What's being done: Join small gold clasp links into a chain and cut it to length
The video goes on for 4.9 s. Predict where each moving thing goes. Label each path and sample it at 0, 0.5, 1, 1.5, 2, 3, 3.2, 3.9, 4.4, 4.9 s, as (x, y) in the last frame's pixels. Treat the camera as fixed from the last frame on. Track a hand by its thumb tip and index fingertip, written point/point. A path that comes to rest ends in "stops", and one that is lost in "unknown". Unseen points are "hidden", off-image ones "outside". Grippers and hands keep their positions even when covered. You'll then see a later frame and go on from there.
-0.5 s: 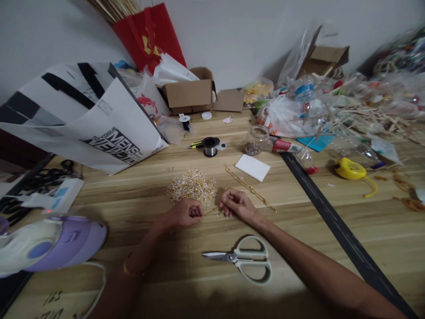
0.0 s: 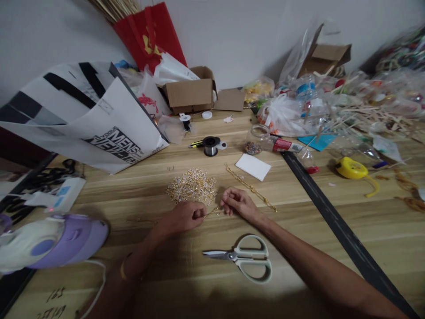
gold link chain being assembled: (209, 214) (207, 223) (209, 223) (208, 223) (208, 224) (224, 216) (225, 216) (222, 217) (213, 219) (213, 219)
left hand: (200, 219)/(202, 221) (202, 228)/(203, 232) (213, 213)/(212, 217) (211, 208)/(208, 213) (206, 207)/(206, 213) (221, 216)/(226, 219) (222, 216)/(227, 220) (215, 220)/(222, 211) (210, 195)/(208, 201) (215, 199)/(217, 200)

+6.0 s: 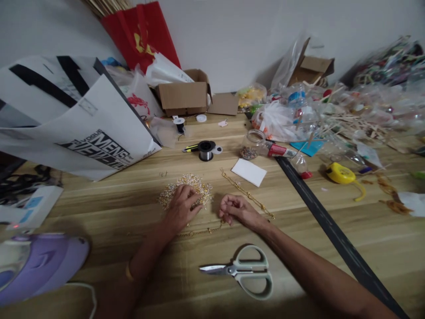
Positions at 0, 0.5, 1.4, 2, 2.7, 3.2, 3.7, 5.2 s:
left hand: (202, 203)/(202, 199) (197, 195)/(199, 189) (194, 200)/(198, 195) (196, 201)/(196, 200) (195, 199)/(193, 202) (194, 199)/(196, 199) (193, 197)/(194, 200) (191, 191)/(190, 194)

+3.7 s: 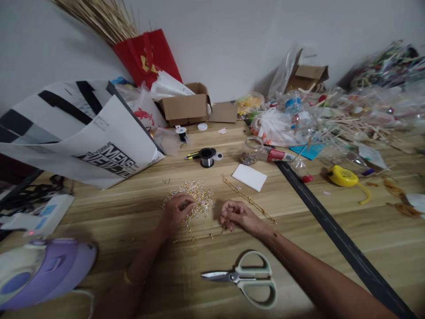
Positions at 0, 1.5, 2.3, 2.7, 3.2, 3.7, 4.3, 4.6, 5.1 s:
left hand: (194, 203)/(196, 205) (192, 196)/(191, 200) (179, 193)/(177, 196) (181, 197)/(181, 193) (181, 200)/(182, 193) (181, 198)/(186, 194) (188, 201)/(187, 199) (187, 198)/(187, 197) (189, 201)/(188, 201)

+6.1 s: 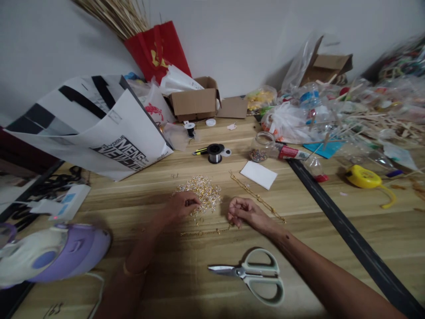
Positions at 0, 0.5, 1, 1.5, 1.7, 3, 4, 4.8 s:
left hand: (198, 205)/(199, 207) (196, 199)/(197, 202) (196, 195)/(193, 195) (200, 196)/(199, 194) (200, 194)/(198, 194) (207, 204)/(206, 202) (198, 219)/(198, 223) (196, 210)/(196, 214)

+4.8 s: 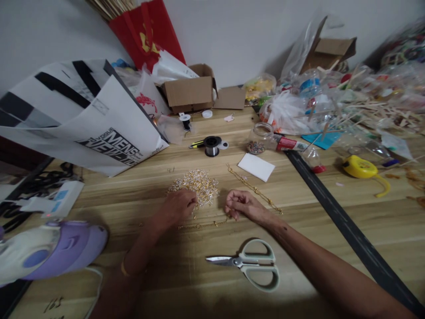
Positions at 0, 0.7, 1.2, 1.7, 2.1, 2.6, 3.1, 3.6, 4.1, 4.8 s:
gold link chain being assembled: (207, 224) (214, 222) (214, 221) (216, 222) (219, 223) (220, 221) (225, 216) (226, 216) (222, 218) (218, 224)
small gold clasp link: (197, 204) (224, 208) (222, 208) (220, 196) (226, 204) hidden hidden hidden hidden (226, 209)
left hand: (193, 203)/(193, 208) (223, 208)/(221, 208) (220, 208)/(222, 211) (219, 198)/(219, 201) (229, 211)/(224, 207) (227, 214)/(222, 202) (226, 215)/(224, 198) (227, 218)/(224, 195) (223, 218)/(225, 201) (230, 213)/(226, 209)
right hand: (228, 203)/(229, 206) (227, 204)/(228, 208) (228, 203)/(228, 208) (229, 201)/(229, 204) (230, 201)/(230, 204) (230, 198)/(231, 200) (232, 198)/(232, 199) (233, 197)/(232, 198) (228, 205)/(228, 208) (226, 206)/(227, 209)

